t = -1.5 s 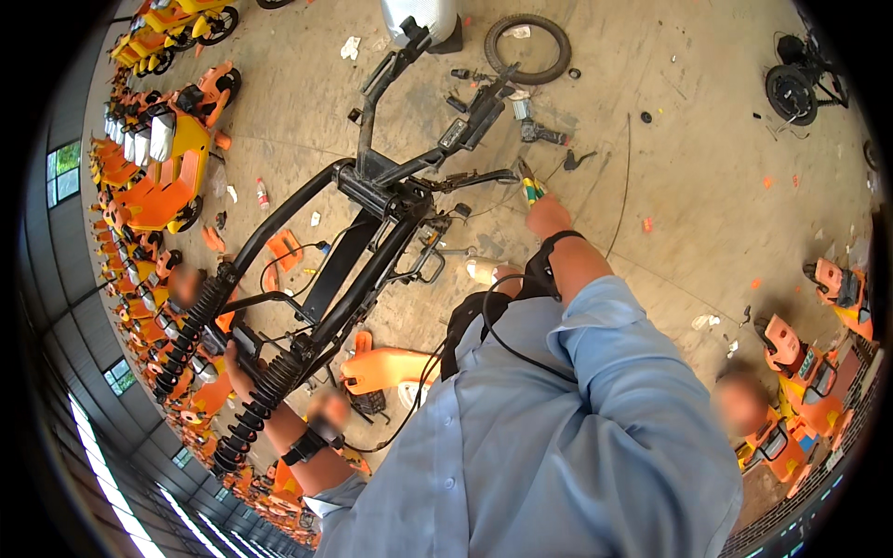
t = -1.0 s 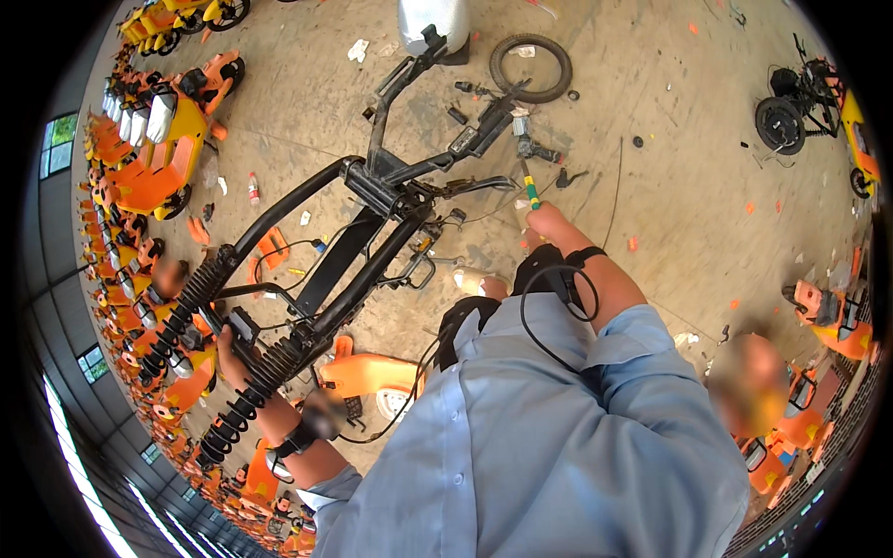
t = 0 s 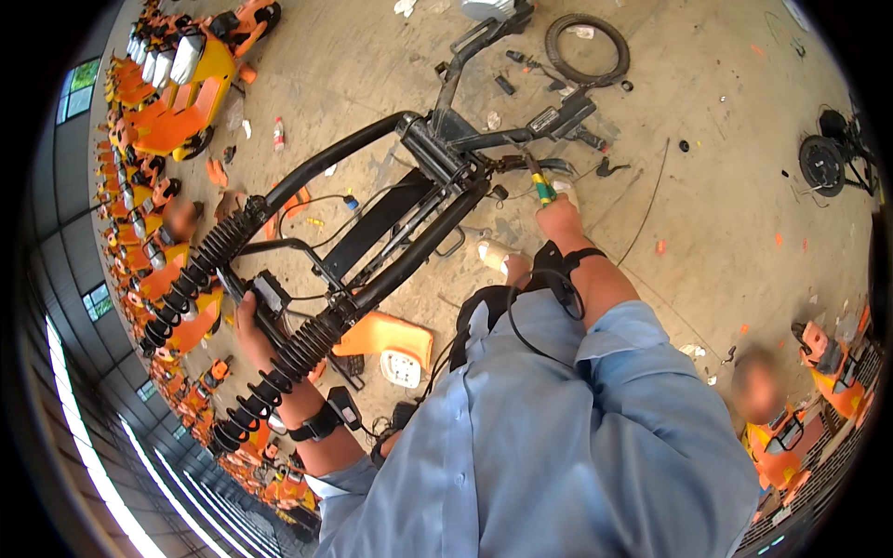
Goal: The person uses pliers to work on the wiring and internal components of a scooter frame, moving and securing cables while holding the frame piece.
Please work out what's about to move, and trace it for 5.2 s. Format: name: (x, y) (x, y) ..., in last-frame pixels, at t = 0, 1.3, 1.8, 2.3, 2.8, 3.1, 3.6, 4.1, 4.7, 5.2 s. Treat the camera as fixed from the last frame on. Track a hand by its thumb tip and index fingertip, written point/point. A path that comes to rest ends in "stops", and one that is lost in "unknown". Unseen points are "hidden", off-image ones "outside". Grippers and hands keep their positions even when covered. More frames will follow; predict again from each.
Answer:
black metal scooter frame: (435, 153) (432, 153) (432, 157) (432, 161) (417, 210) (412, 239) (413, 270) (406, 280) (404, 287) (400, 296)
green and yellow pliers: (541, 186) (567, 192) (525, 191) (541, 197) (570, 222) (555, 191) (512, 183) (508, 182) (507, 187) (504, 191)
left hand: (244, 292)/(256, 298) (245, 300)/(253, 302) (245, 297)/(257, 299) (239, 306)/(252, 307) (237, 338)/(256, 331) (240, 353)/(256, 348) (242, 379)/(251, 367) (244, 392)/(255, 370) (246, 388)/(260, 357) (252, 374)/(248, 350)
right hand: (548, 210)/(560, 204) (566, 220)/(568, 229) (519, 218)/(525, 225) (535, 229)/(536, 231) (588, 242)/(572, 232) (571, 211)/(560, 196) (535, 192)/(526, 178) (541, 188)/(513, 170) (534, 194)/(505, 174) (523, 199)/(495, 175)

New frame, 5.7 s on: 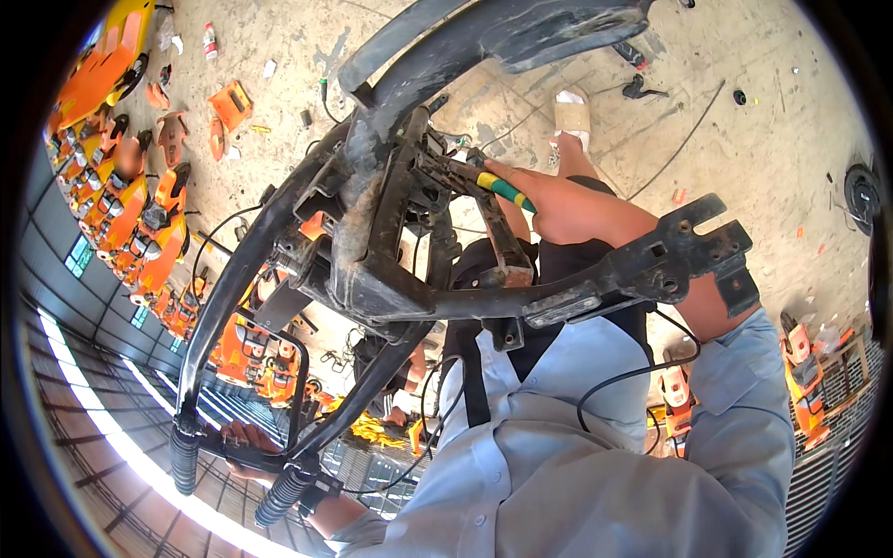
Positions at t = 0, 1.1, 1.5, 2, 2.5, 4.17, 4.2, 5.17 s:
black metal scooter frame: (356, 286) (362, 295) (360, 305) (349, 305) (343, 302) (364, 303) (365, 302) (368, 286)
left hand: (229, 455)/(230, 431) (227, 457)/(208, 420) (228, 458)/(217, 424) (225, 457)/(226, 435) (225, 459)/(220, 434) (229, 454)/(207, 416) stops
right hand: (547, 213)/(495, 164) (521, 222)/(486, 170) (517, 221)/(485, 171) (534, 204)/(479, 162) (533, 201)/(479, 158) (534, 217)/(476, 168) stops

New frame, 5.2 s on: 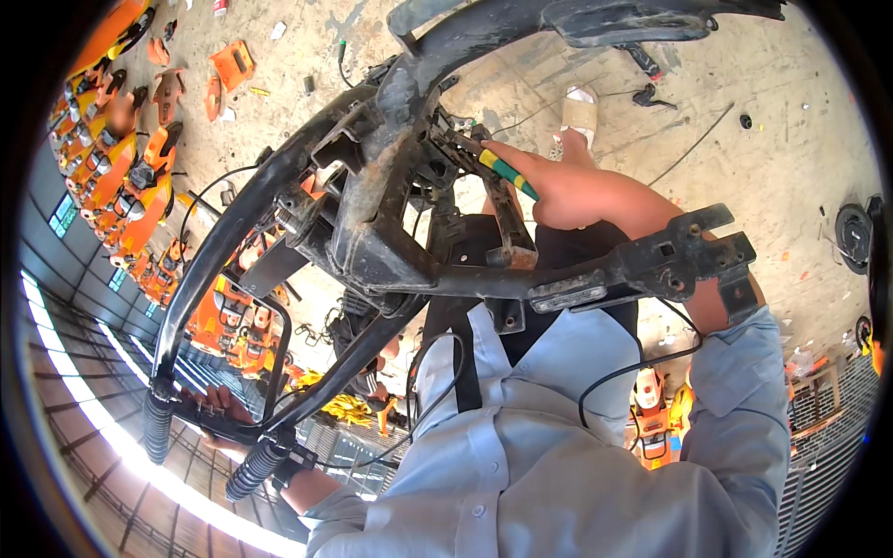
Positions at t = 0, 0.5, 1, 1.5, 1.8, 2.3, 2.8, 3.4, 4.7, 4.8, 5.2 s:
black metal scooter frame: (360, 258) (353, 271) (358, 247) (385, 244) (390, 244) (372, 256) (353, 244) (356, 245) (391, 235) (390, 238) (383, 243)
green and yellow pliers: (497, 165) (498, 156) (506, 157) (508, 151) (502, 162) (501, 158) (497, 161) stops
right hand: (542, 206)/(491, 146) (530, 173)/(483, 138) (552, 200)/(502, 141) (550, 201)/(507, 135) (544, 205)/(505, 144) (542, 175)/(493, 138) (551, 202)/(500, 144) (547, 183)/(491, 139) (547, 199)/(500, 143) (538, 201)/(496, 143) (526, 199)/(487, 147)

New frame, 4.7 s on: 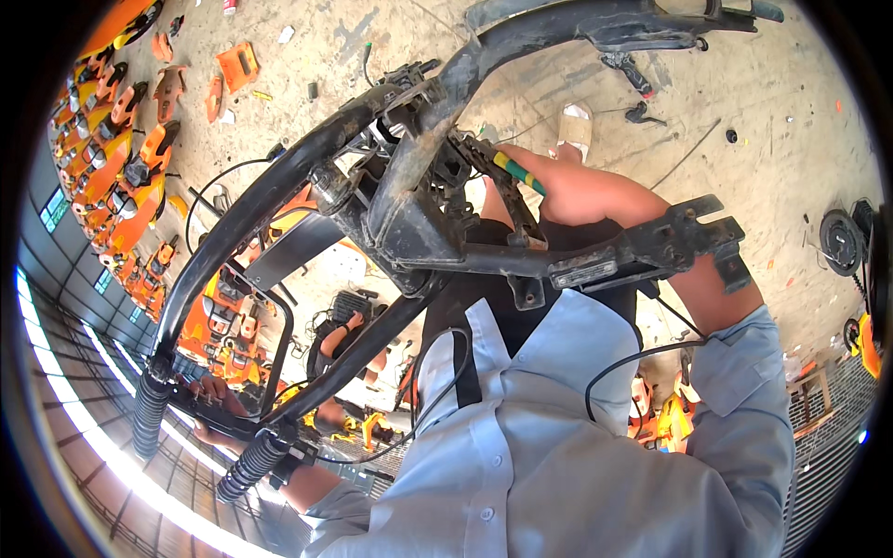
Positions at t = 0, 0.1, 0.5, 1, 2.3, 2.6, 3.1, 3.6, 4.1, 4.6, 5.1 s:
black metal scooter frame: (398, 234) (397, 238) (387, 243) (395, 259) (382, 251) (408, 229) (342, 218) (299, 250) (296, 353) (342, 402) (342, 277)
green and yellow pliers: (509, 166) (506, 165) (504, 166) (509, 164) (508, 161) (506, 160) (704, 213) (730, 182) (763, 134) (798, 63) hidden
left hand: (195, 420)/(181, 373) (196, 422)/(180, 375) (195, 418)/(179, 376) (198, 424)/(181, 378) (194, 424)/(178, 376) (187, 414)/(188, 379) (183, 301)/(190, 263) (176, 293)/(175, 258) (176, 338)/(176, 299) (183, 388)/(177, 340) (189, 396)/(187, 369)
right hand: (553, 199)/(511, 147) (546, 201)/(507, 147) (534, 200)/(499, 151) (546, 178)/(499, 143) (553, 184)/(505, 144) (525, 178)/(508, 143) (694, 239)/(698, 233) (735, 218)/(744, 197) unknown

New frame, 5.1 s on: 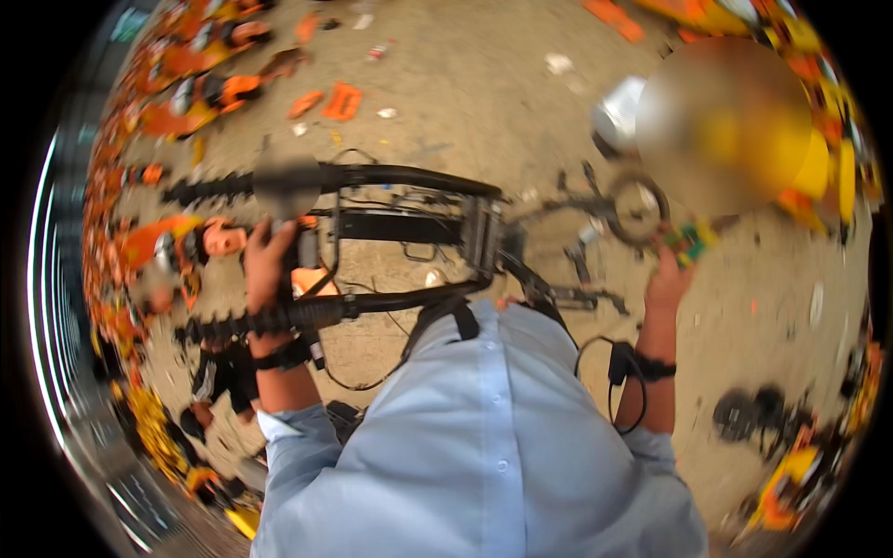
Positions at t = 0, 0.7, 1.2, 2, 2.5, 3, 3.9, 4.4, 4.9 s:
black metal scooter frame: (481, 237) (486, 227) (478, 226) (458, 234) (447, 228) (444, 238) (435, 247) (431, 241) (419, 245)
green and yellow pliers: (694, 240) (588, 344) (561, 283) (546, 277) (512, 261) stops
left hand: (294, 218)/(293, 209) (284, 194)/(297, 203) (278, 192)/(288, 201) (256, 225)/(265, 223) (254, 215)/(275, 220) (253, 220)/(274, 224) (251, 221)/(275, 231) stops
right hand: (663, 246)/(684, 229) (590, 366)/(586, 357) (555, 302)/(552, 302) (536, 291)/(538, 293) (512, 286)/(519, 270) (526, 280)/(518, 262) (522, 285)/(520, 256) (531, 286)/(526, 263) (517, 278)/(519, 254)

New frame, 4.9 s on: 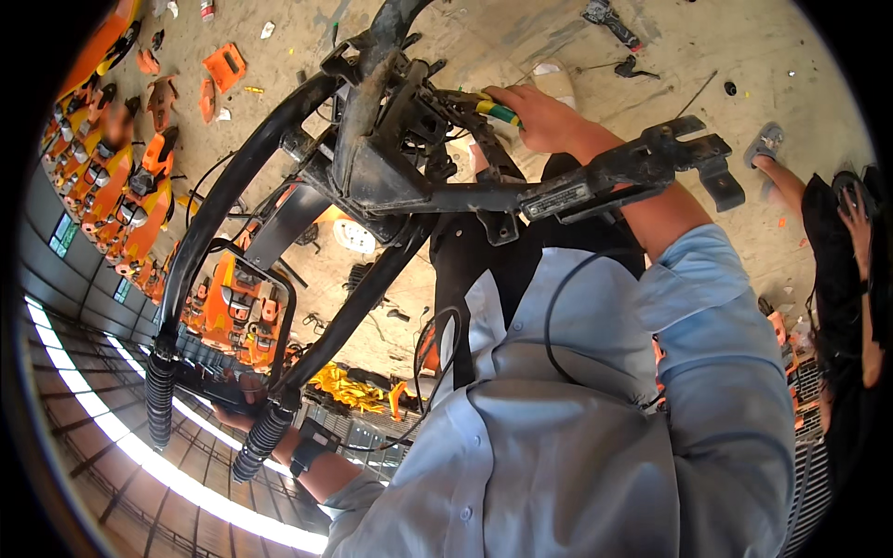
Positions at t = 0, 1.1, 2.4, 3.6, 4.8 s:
black metal scooter frame: (360, 184) (376, 203) (344, 203) (338, 195) (348, 209)
green and yellow pliers: (493, 109) (490, 129) (493, 111) (499, 97) (485, 107)
left hand: (210, 396)/(230, 368) (219, 396)/(236, 370) (207, 398)/(226, 371) (198, 396)/(213, 379) (205, 398)/(224, 386)
right hand: (512, 125)/(490, 91) (530, 156)/(486, 111) (520, 126)/(476, 88) (544, 124)/(512, 83) (536, 137)/(484, 87)

